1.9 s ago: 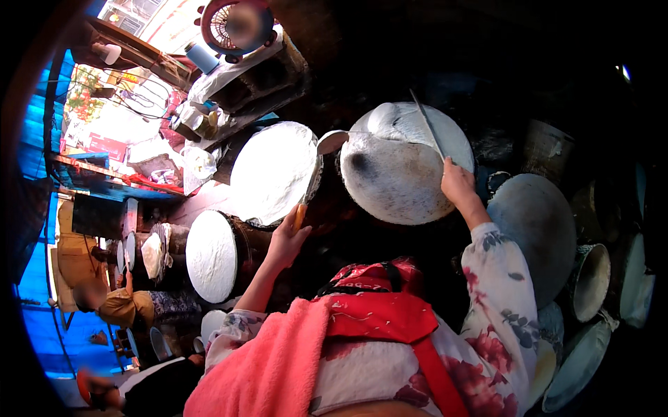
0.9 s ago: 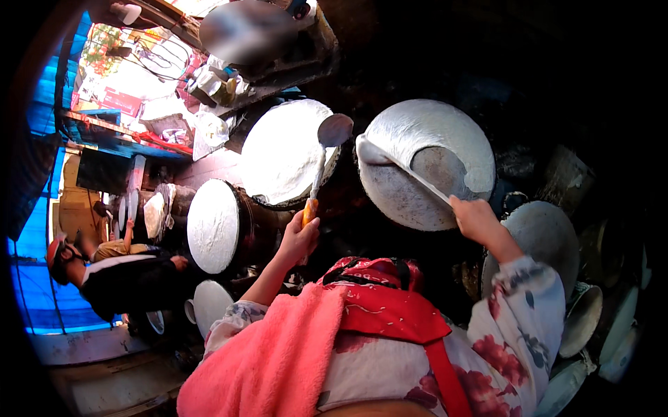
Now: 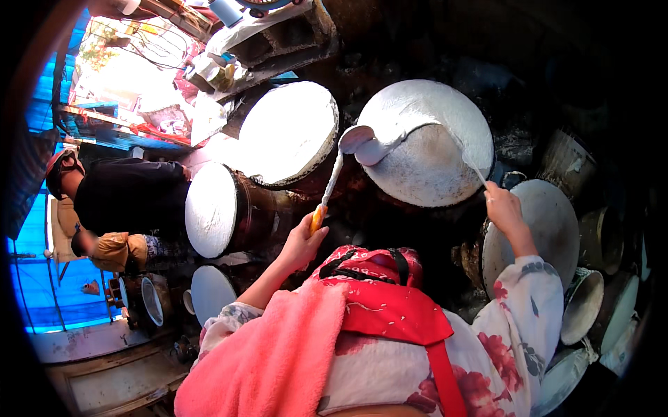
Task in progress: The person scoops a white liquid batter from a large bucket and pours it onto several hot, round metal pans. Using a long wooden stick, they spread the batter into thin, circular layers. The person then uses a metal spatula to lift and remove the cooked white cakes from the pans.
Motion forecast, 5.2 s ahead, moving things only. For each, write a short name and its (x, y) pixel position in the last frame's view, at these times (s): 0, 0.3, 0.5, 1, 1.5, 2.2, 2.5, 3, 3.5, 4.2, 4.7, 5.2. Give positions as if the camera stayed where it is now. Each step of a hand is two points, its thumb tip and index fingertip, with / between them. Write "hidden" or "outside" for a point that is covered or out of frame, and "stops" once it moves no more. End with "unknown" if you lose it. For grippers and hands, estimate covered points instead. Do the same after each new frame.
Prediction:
metal ladle with orange handle: (334, 177) (338, 182) (341, 195) (288, 171) (287, 183) (319, 186) (328, 186) (325, 191) (321, 185) (332, 179) (354, 163) (361, 165)
long thin spreading spatula: (470, 162) (464, 169) (429, 200) (369, 199) (413, 217) (448, 217) (459, 192) (480, 156) (453, 181) (437, 159) (474, 191) (419, 172)
left hand: (326, 230)/(321, 213) (321, 235)/(317, 212) (314, 240)/(312, 215) (285, 217)/(288, 202) (283, 222)/(288, 213) (306, 219)/(311, 218) (312, 219)/(318, 218) (311, 227)/(316, 224) (307, 218)/(316, 216) (318, 208)/(325, 208) (345, 189)/(346, 189) (356, 187)/(359, 188)
right hand: (482, 199)/(483, 197) (475, 217)/(479, 217) (449, 252)/(454, 248) (368, 222)/(368, 222) (399, 240)/(398, 239) (434, 249)/(433, 249) (448, 240)/(448, 245) (471, 198)/(473, 201) (441, 217)/(444, 219) (449, 204)/(451, 207) (453, 224)/(454, 227) (408, 209)/(412, 214)

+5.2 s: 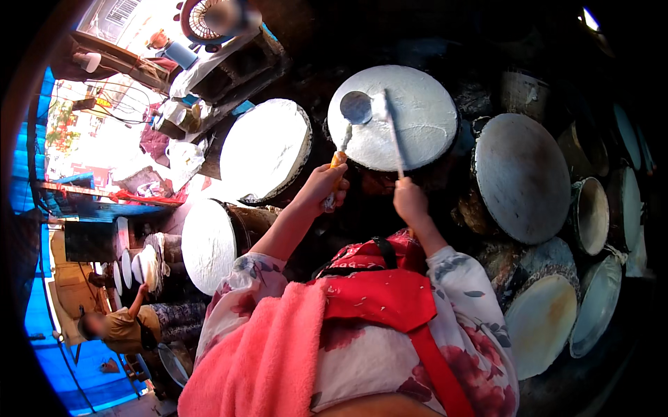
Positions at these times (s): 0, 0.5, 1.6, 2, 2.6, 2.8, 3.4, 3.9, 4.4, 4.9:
metal ladle with orange handle: (343, 144) (303, 146) (197, 276) (194, 281) (236, 246) (277, 234) (358, 253) (310, 309) (281, 416) (301, 403)
long thin spreading spatula: (396, 144) (363, 104) (310, 117) (275, 100) (577, 163) (555, 213) (505, 283) (420, 253) (357, 313) (369, 321)
thin round white cake: (264, 149) (264, 149) (261, 153) (247, 151) (496, 253) (598, 317) (541, 337) (537, 330) stops
left hand: (345, 164)/(347, 167) (294, 165)/(311, 164) (201, 298)/(208, 286) (199, 301)/(206, 291) (229, 268)/(242, 262) (261, 256)/(278, 251) (328, 276)/(350, 274) (303, 338)/(320, 329) outside (317, 411)/(316, 413)
right hand: (398, 180)/(403, 185) (388, 166)/(394, 169) (309, 138)/(316, 145) (285, 129)/(291, 129) (564, 251)/(568, 250) (621, 309)/(625, 307) (509, 326)/(514, 324) (450, 294)/(459, 296) (392, 308)/(401, 303) (398, 327)/(411, 320)

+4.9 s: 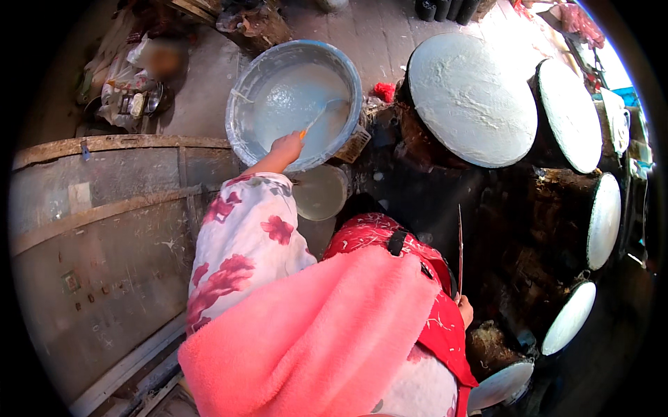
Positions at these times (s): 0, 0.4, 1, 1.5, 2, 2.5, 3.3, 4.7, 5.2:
metal ladle with orange handle: (316, 119) (317, 164) (240, 152) (254, 120) (473, 151) (537, 375) (489, 398) (528, 381) (536, 369)
long thin spreading spatula: (460, 255) (449, 241) (448, 224) (462, 242) (479, 278) (468, 371) (469, 385) (479, 394) (496, 388)
left hand: (303, 143)/(296, 140) (308, 176)/(315, 186) (244, 167)/(258, 174) (274, 151)/(273, 159) (444, 178)/(449, 182) (532, 370)/(527, 368) (492, 383)/(495, 386) (528, 366)/(534, 366) (534, 359)/(540, 355)
right hand: (457, 292)/(457, 302) (451, 284)/(451, 290) (455, 262)/(456, 269) (454, 280)/(452, 288) (452, 307)/(443, 307) (457, 361)/(460, 356) (472, 374)/(469, 373) (475, 384)/(472, 387) (482, 383)/(483, 386)

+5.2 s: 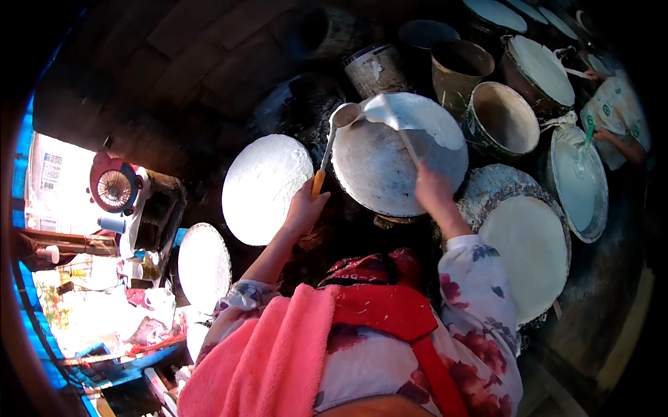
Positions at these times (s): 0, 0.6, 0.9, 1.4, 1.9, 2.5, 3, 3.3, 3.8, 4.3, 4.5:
metal ladle with orange handle: (327, 154) (317, 177) (310, 187) (308, 197) (300, 206) (309, 214) (321, 211) (328, 221) (297, 198) (277, 217) (278, 220)
long thin spreading spatula: (406, 140) (410, 131) (422, 115) (393, 144) (388, 166) (426, 143) (431, 171) (413, 210) (354, 213) (390, 214) (383, 222)
left hand: (327, 195)/(316, 179) (328, 211)/(317, 202) (324, 218)/(315, 215) (316, 234)/(311, 228) (308, 240)/(306, 234) (317, 251)/(310, 242) (320, 264)/(308, 242) (311, 271)/(306, 244) (294, 246)/(297, 228) (273, 255)/(282, 246) (274, 254)/(286, 248)
right hand: (425, 176)/(425, 160) (433, 160)/(430, 148) (442, 151)/(438, 140) (435, 172)/(428, 160) (435, 180)/(427, 170) (463, 181)/(456, 170) (450, 208)/(448, 201) (438, 247)/(438, 243) (359, 238)/(360, 240) (386, 253)/(387, 251) (382, 256)/(383, 255)

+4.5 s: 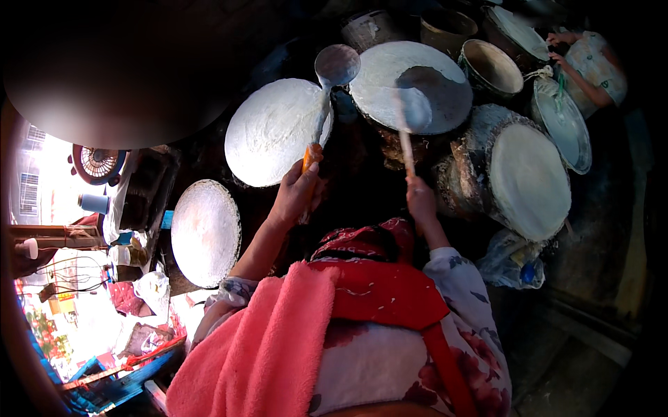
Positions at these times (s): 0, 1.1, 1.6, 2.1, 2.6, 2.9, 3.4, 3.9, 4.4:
metal ladle with orange handle: (318, 127) (340, 127) (340, 130) (355, 121) (356, 121) (358, 122) (356, 119) (359, 112) (363, 112)
long thin spreading spatula: (406, 148) (446, 127) (448, 70) (441, 99) (455, 104) (442, 99) (435, 105) (428, 105) (420, 105)
left hand: (316, 163)/(323, 163) (336, 155)/(340, 159) (340, 162)/(344, 168) (349, 148)/(355, 155) (349, 144)/(357, 153) (351, 146)/(360, 151) (353, 144)/(357, 151) (363, 133)/(363, 140) (365, 129)/(368, 135)
right hand: (409, 182)/(409, 183) (459, 174)/(460, 177) (463, 97)/(464, 100) (455, 140)/(455, 139) (462, 138)/(461, 140) (459, 135)/(460, 135) (464, 135)/(465, 136) (427, 141)/(428, 141) (427, 146)/(429, 148)

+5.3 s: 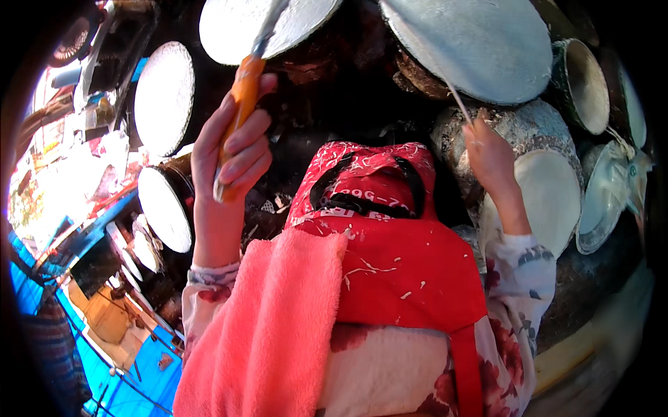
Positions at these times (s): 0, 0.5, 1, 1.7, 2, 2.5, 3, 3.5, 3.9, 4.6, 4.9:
metal ladle with orange handle: (259, 47) (205, 176) (231, 231) (227, 248) (205, 270) (278, 351) (311, 330) (321, 321) (300, 361) (328, 380) (321, 385)
long thin spreading spatula: (444, 78) (489, 92) (447, 98) (356, 57) (220, 132) (211, 230) (217, 250) (225, 259) (223, 278) (237, 288) (231, 283)
left hand: (228, 98)/(274, 77) (204, 219)/(223, 198) (237, 261)/(249, 245) (242, 272)/(249, 256) (224, 286)/(224, 270) (289, 348)/(286, 339) (318, 326)/(323, 324) (328, 321)/(333, 316) (313, 361)/(307, 358) (333, 380)/(328, 375) (324, 381)/(324, 375)
right hand: (475, 123)/(480, 127) (490, 135)/(495, 139) (464, 162)/(466, 162) (376, 97)/(386, 97) (268, 138)/(279, 131) (232, 209)/(236, 203) (242, 239)/(244, 233) (253, 253)/(256, 248) (246, 266)/(249, 261) (258, 269)/(260, 264) (255, 265)/(258, 259)

